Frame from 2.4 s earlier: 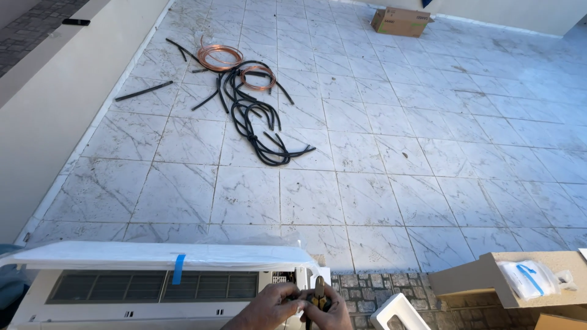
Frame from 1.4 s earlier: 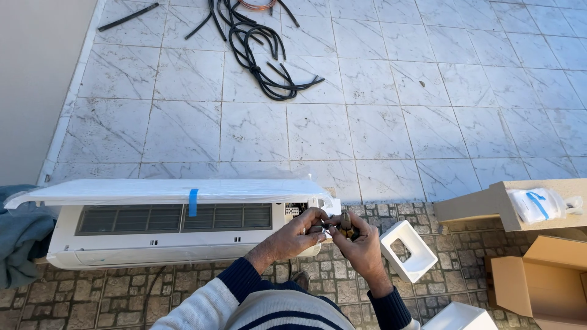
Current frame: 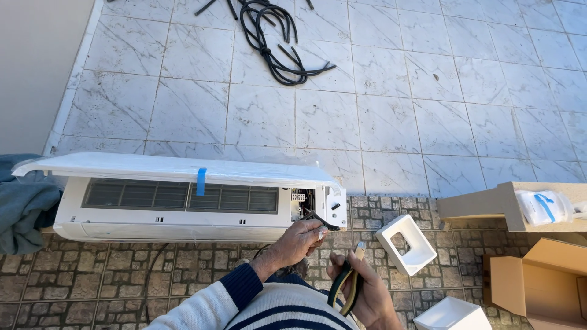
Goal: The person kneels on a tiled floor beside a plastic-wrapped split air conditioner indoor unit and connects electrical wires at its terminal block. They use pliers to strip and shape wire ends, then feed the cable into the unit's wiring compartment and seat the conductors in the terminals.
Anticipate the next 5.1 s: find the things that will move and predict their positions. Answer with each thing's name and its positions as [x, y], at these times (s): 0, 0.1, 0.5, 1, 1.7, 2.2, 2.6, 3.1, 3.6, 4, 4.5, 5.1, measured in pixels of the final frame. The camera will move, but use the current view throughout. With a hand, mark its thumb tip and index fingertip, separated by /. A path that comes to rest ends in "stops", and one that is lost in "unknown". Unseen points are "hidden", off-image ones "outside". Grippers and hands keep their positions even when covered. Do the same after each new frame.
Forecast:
yellow and black pliers: [349, 270] [354, 273] [355, 254] [347, 249] [351, 259] [359, 228] [354, 223] [354, 223] [354, 224] [353, 225] [361, 223] [357, 239]
black electrical cable with colored wires: [320, 221] [323, 220] [330, 221] [335, 220] [335, 216] [334, 223] [334, 226] [331, 223] [330, 223] [329, 223] [328, 220] [330, 213]
left hand: [325, 227]/[317, 243] [328, 228]/[320, 244] [336, 230]/[325, 244] [341, 222]/[328, 237] [336, 215]/[324, 231] [330, 230]/[322, 232] [327, 232]/[323, 232] [326, 227]/[317, 228] [334, 222]/[321, 238] [331, 221]/[319, 238] [335, 233]/[321, 240] [334, 218]/[326, 233]
right hand: [354, 252]/[345, 252] [351, 270]/[340, 266] [352, 268]/[363, 245] [342, 262]/[353, 239] [348, 250]/[344, 239] [347, 228]/[352, 218] [343, 231]/[357, 211] [339, 229]/[346, 211] [338, 230]/[342, 215] [337, 229]/[338, 220] [342, 227]/[344, 221] [349, 245]/[355, 234]

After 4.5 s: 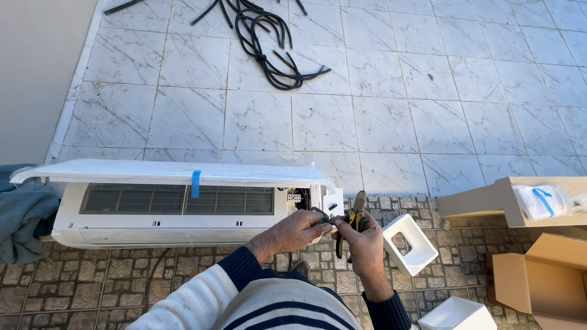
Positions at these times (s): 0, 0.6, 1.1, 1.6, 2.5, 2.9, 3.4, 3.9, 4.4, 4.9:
yellow and black pliers: [356, 217] [355, 234] [348, 226] [341, 252] [338, 263] [352, 246] [339, 248] [334, 237] [330, 234] [313, 200]
black electrical cable with colored wires: [324, 215] [326, 209] [327, 208] [321, 230] [319, 222] [335, 231] [331, 229] [304, 209] [306, 204] [301, 186]
left hand: [330, 227]/[318, 236] [329, 213]/[322, 229] [337, 223]/[326, 228] [323, 225]/[309, 239] [328, 234]/[320, 250] [340, 244]/[327, 248] [329, 220]/[332, 235] [311, 223]/[313, 232] [299, 212]/[300, 222] [301, 196]/[286, 175]
right hand: [338, 221]/[340, 216] [347, 240]/[352, 229] [348, 232]/[351, 215] [341, 250]/[328, 252] [338, 268]/[327, 264] [342, 255]/[355, 260] [328, 256]/[330, 258] [319, 237]/[334, 232] [315, 235]/[337, 231] [307, 206]/[321, 206]

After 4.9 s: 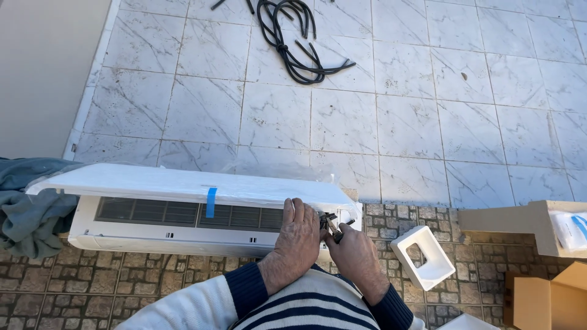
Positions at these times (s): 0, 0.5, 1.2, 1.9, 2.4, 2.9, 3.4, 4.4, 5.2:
yellow and black pliers: [334, 231] [342, 259] [356, 247] [349, 259] [351, 261] [357, 259] [349, 237] [349, 256] [364, 263]
black electrical cable with colored wires: [323, 221] [325, 249] [340, 236] [339, 245] [336, 241] [339, 241] [335, 223] [338, 249] [339, 251]
left hand: [322, 232]/[308, 206] [325, 249]/[314, 268] [334, 249]/[327, 232] [336, 240]/[332, 257] [331, 253]/[317, 265] [332, 249]/[320, 261] [338, 244]/[328, 219] [343, 253]/[333, 265] [340, 263]/[328, 278]
right hand: [327, 238]/[341, 237] [335, 263]/[345, 255] [346, 254]/[357, 256] [337, 259]/[348, 269] [339, 265]/[353, 258] [346, 261]/[361, 255] [342, 242]/[354, 252] [344, 258]/[354, 264] [356, 264]/[364, 269]

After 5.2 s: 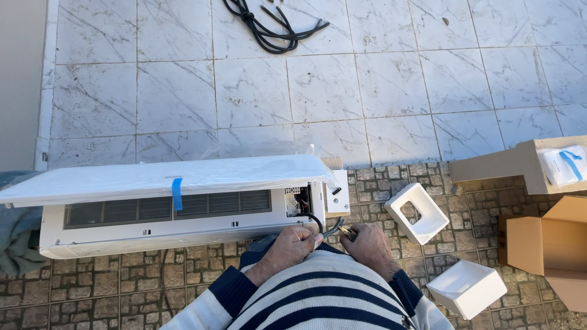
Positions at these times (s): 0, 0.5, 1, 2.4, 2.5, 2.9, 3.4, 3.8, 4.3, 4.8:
yellow and black pliers: [349, 234] [354, 232] [363, 243] [314, 230] [311, 232] [298, 236] [294, 254] [299, 253] [296, 254] [302, 248]
black electrical cable with colored wires: [319, 225] [320, 225] [322, 234] [314, 205] [314, 205] [305, 214] [309, 231] [303, 223] [304, 219] [304, 217]
strip of black cable sheath: [336, 226] [341, 224] [346, 233] [335, 225] [335, 225] [326, 235] [326, 238] [323, 229] [324, 225] [324, 224]
left hand: [321, 237]/[310, 254] [317, 236]/[307, 253] [324, 237]/[334, 232] [313, 261]/[313, 245] [308, 253]/[315, 242] [309, 248]/[306, 253] [304, 264]/[294, 271] [308, 264]/[302, 271] [303, 273]/[294, 278] [309, 267]/[303, 268]
right hand: [340, 236]/[350, 239] [346, 234]/[355, 238] [348, 243]/[358, 264] [297, 230]/[317, 227] [293, 234]/[314, 229] [310, 243]/[340, 237] [334, 231]/[344, 220] [334, 226]/[345, 210] stops

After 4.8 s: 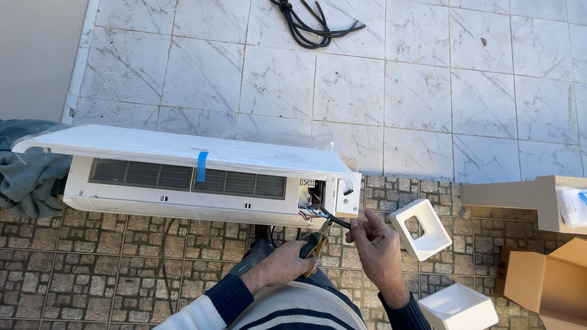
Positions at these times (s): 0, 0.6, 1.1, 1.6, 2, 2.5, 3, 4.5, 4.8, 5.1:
yellow and black pliers: [316, 242] [314, 241] [318, 247] [323, 250] [326, 254] [319, 244] [288, 244] [358, 228] [359, 234] [359, 247]
black electrical cable with colored wires: [325, 212] [325, 214] [326, 212] [328, 213] [329, 213] [330, 217] [318, 222] [330, 237] [327, 229] [327, 226]
strip of black cable sheath: [342, 223] [343, 223] [347, 233] [345, 239] [348, 242] [352, 242] hidden [431, 176] stops
left hand: [320, 261]/[313, 262] [324, 252]/[315, 256] [327, 258]/[329, 258] [328, 263]/[332, 239] [330, 262]/[336, 264] [321, 251]/[313, 248] [295, 254]/[288, 249] [340, 239]/[329, 244] [339, 236]/[337, 240] [339, 231]/[337, 233]
right hand: [354, 224]/[364, 209] [356, 222]/[367, 208] [358, 232]/[368, 219] [354, 247]/[358, 234] [354, 253]/[358, 238] [365, 234]/[367, 224] [369, 262]/[378, 251] [339, 237]/[358, 217] [347, 234]/[350, 225] [350, 248]/[368, 239]

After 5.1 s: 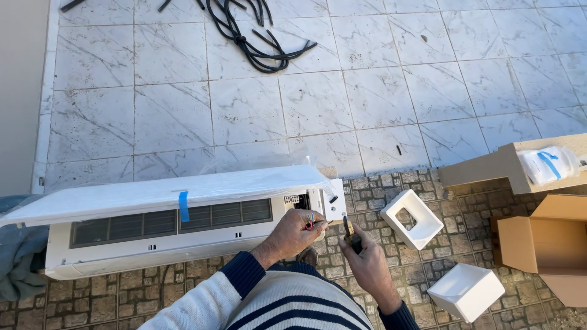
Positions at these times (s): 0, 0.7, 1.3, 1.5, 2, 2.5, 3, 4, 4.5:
yellow and black pliers: [351, 237] [337, 237] [334, 233] [336, 236] [361, 226] [337, 234] [340, 239] [349, 223] [355, 223]
black electrical cable with colored wires: [314, 223] [318, 225] [314, 227] [319, 231] [318, 224] [322, 226] [323, 236] [323, 220] [315, 221]
left hand: [326, 224]/[325, 227] [329, 229]/[328, 234] [328, 233]/[322, 238] [334, 238]/[315, 236] [337, 228]/[313, 233] [328, 227]/[322, 235] [330, 241]/[318, 239] [325, 230]/[317, 227] [324, 221]/[320, 227]
right hand: [342, 240]/[358, 228] [326, 241]/[337, 231] [324, 237]/[331, 223] [324, 245]/[329, 230] [347, 226]/[351, 220] [329, 238]/[333, 220] [326, 243]/[334, 232] [328, 225]/[333, 216] [340, 222]/[342, 216]

